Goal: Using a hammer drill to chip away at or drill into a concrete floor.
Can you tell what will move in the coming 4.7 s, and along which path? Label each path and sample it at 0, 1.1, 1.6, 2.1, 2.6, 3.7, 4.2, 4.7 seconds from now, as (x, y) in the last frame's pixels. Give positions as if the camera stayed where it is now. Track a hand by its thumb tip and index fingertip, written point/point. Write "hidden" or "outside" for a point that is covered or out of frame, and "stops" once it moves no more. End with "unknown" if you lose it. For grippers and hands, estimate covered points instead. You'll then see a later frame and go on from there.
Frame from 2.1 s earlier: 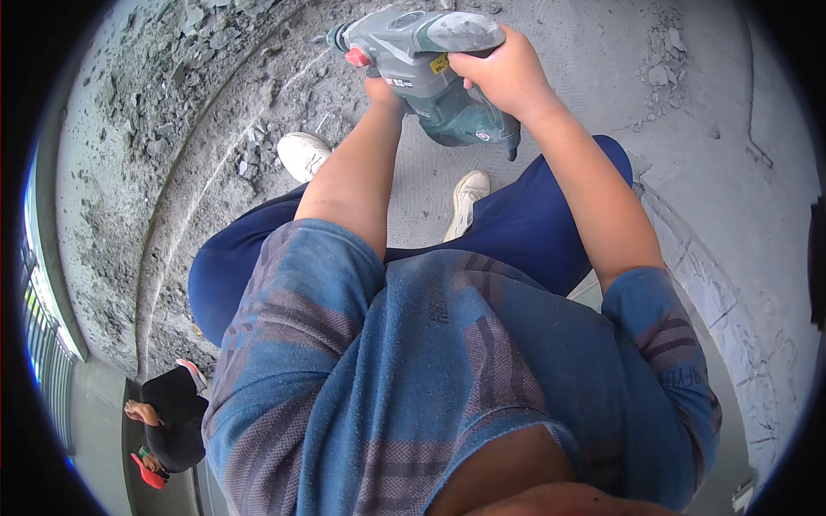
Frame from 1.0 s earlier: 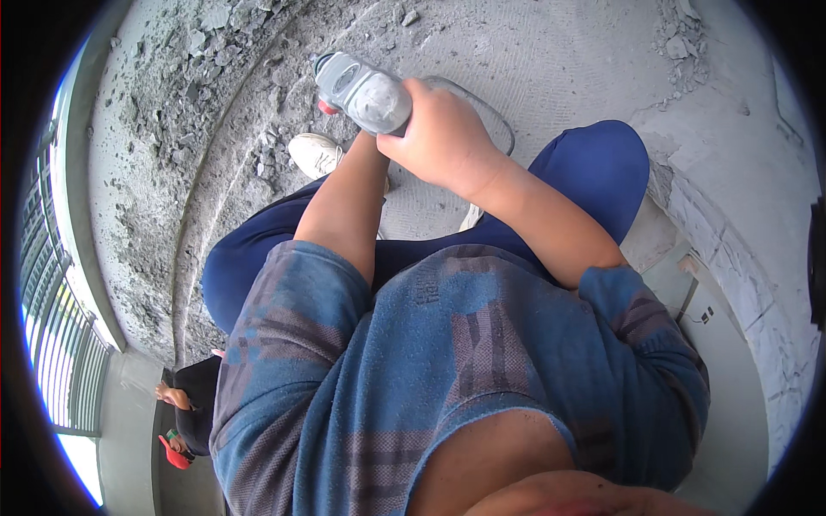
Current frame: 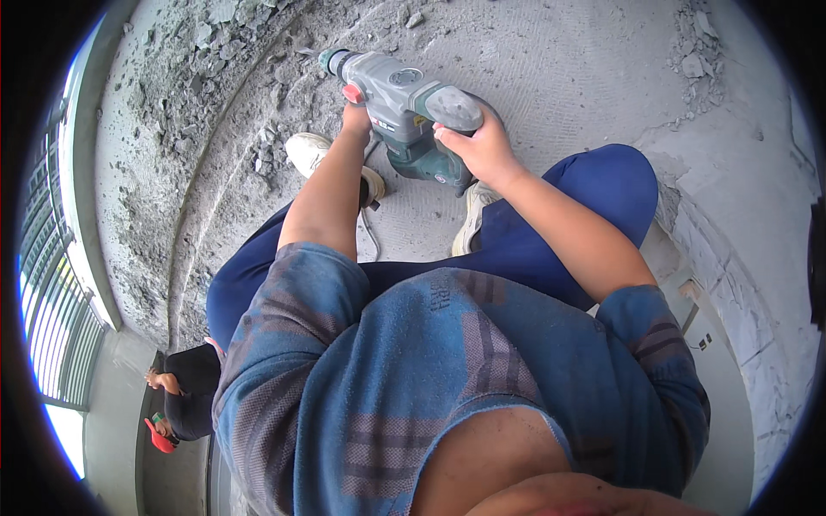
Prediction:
green and gray corded hammer drill: (408, 114) (455, 42) (426, 50) (410, 75) (392, 85) (403, 79) (399, 77) (397, 6)
left hand: (381, 90)/(380, 86) (439, 32)/(459, 38) (419, 32)/(443, 31) (402, 44)/(393, 40) (364, 66)/(355, 64) (384, 55)/(382, 56) (379, 59)/(393, 56) outside
right hand: (442, 130)/(446, 110) outside (368, 55)/(369, 41) (405, 61)/(413, 38) (428, 61)/(420, 47) (414, 79)/(414, 52) (383, 87)/(382, 67) outside

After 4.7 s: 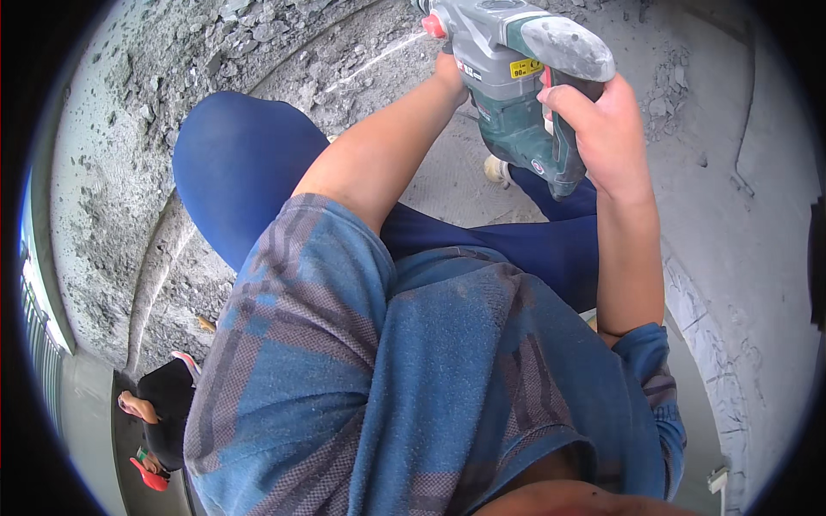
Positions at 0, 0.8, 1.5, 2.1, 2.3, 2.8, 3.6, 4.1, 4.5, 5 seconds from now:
green and gray corded hammer drill: (516, 75) outside outside (554, 10) (561, 44) (559, 63) (511, 131) (531, 125) (526, 123) (517, 109)
left hand: (470, 35)/(485, 36) outside outside (515, 30)/(511, 40) (511, 41)/(506, 46) (519, 59)/(513, 64) (482, 100)/(488, 98) (492, 112)/(486, 109) (482, 104)/(469, 98) (474, 97)/(468, 87)
right hand: (549, 88)/(543, 66) outside unknown

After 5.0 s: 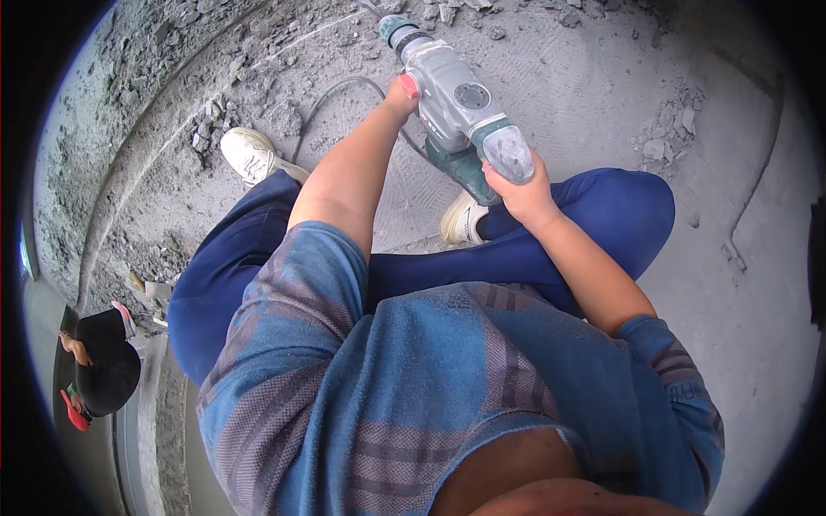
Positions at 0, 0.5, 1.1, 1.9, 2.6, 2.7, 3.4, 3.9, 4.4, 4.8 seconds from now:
green and gray corded hammer drill: (458, 110) (448, 99) (456, 94) (416, 95) (432, 83) (410, 100) (438, 93) (407, 104) (408, 100) (429, 73)
left hand: (421, 94)/(420, 82) (407, 59)/(401, 57) (407, 62)/(416, 58) (400, 82)/(398, 66) (394, 70)/(395, 59) (391, 71)/(396, 60) (388, 56)/(389, 70) (361, 73)/(367, 72) (359, 73)/(364, 73) (376, 37)/(382, 45)
right hand: (477, 172)/(482, 153) (493, 147)/(488, 130) (500, 154)/(496, 134) (443, 162)/(446, 138) (458, 156)/(462, 136) (458, 178)/(462, 153) (490, 140)/(483, 130) (457, 152)/(450, 135) (448, 148)/(444, 135) (473, 119)/(462, 98)

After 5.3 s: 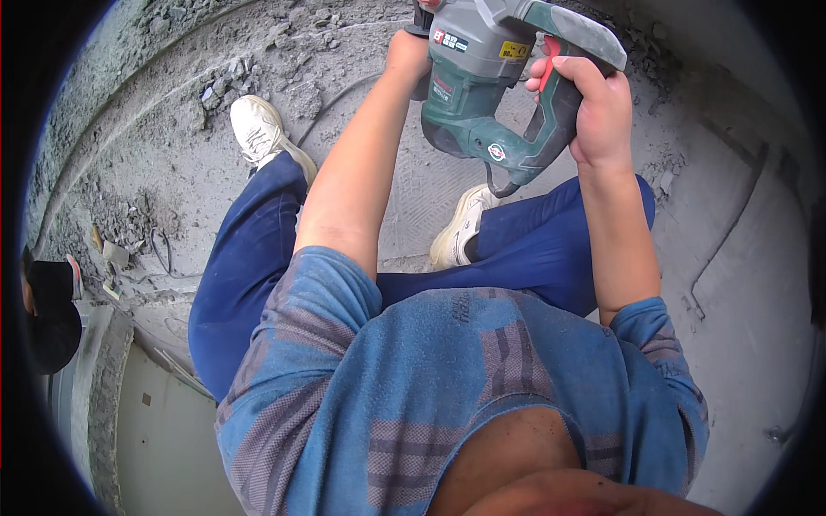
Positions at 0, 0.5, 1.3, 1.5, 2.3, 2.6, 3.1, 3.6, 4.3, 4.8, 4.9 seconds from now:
green and gray corded hammer drill: (497, 67) (474, 25) (517, 22) (526, 45) outside (551, 22) (545, 114) (537, 100) (560, 63) (570, 28) (579, 27)
left hand: (443, 40)/(430, 44) (442, 12)/(442, 14) (469, 28)/(458, 33) (471, 32)/(453, 34) outside/(463, 2) (484, 29)/(463, 32) (487, 85)/(470, 79) (500, 60)/(488, 60) (518, 45)/(506, 45) (517, 20)/(510, 27) (524, 13)/(514, 22)
right hand: (559, 63)/(543, 53) outside outside (598, 23)/(577, 20) unknown

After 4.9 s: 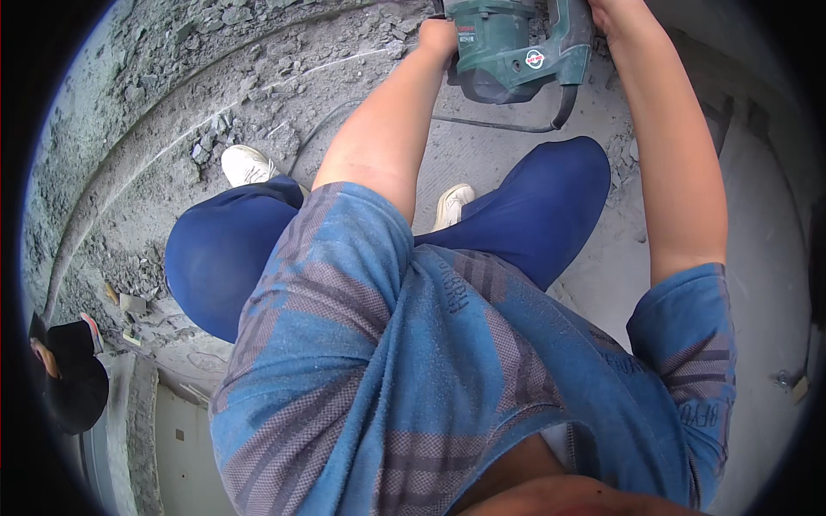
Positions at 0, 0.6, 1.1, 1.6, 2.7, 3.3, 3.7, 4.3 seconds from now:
green and gray corded hammer drill: (507, 36) (521, 62) (511, 127) (472, 132) (429, 166) (393, 162) (433, 145) (449, 147)
left hand: (460, 25)/(454, 33) (467, 50)/(451, 51) (457, 100)/(442, 93) (418, 113)/(402, 108) (411, 117)/(406, 107) (380, 126)/(365, 114) (409, 110)/(393, 101) (425, 112)/(411, 104)
right hand: outside (592, 24)/(580, 28) (573, 138)/(561, 131) (535, 132)/(522, 129) (471, 206)/(472, 192) (442, 202)/(438, 188) (489, 166)/(481, 160) (496, 171)/(493, 160)

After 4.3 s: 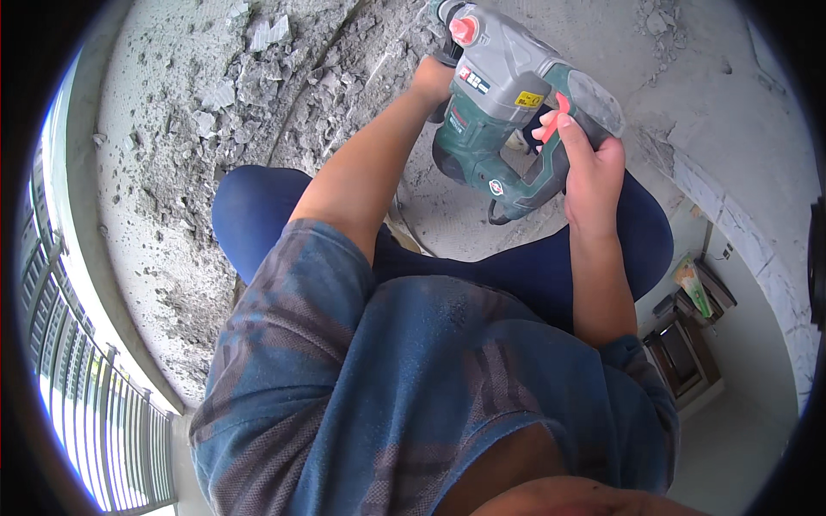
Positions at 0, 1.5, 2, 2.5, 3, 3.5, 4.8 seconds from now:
green and gray corded hammer drill: (511, 103) (534, 19) (557, 40) (503, 129) (540, 67) (525, 30) (503, 132)
left hand: (468, 77)/(452, 76) (500, 20)/(502, 14) (524, 39)/(522, 36) (487, 95)/(480, 88) (495, 39)/(514, 40) (497, 15)/(511, 11) (478, 97)/(472, 97)
right hand: (562, 119)/(553, 107) outside (574, 16)/(574, 12) (545, 177)/(542, 156) (567, 64)/(566, 42) outside (542, 176)/(537, 155)

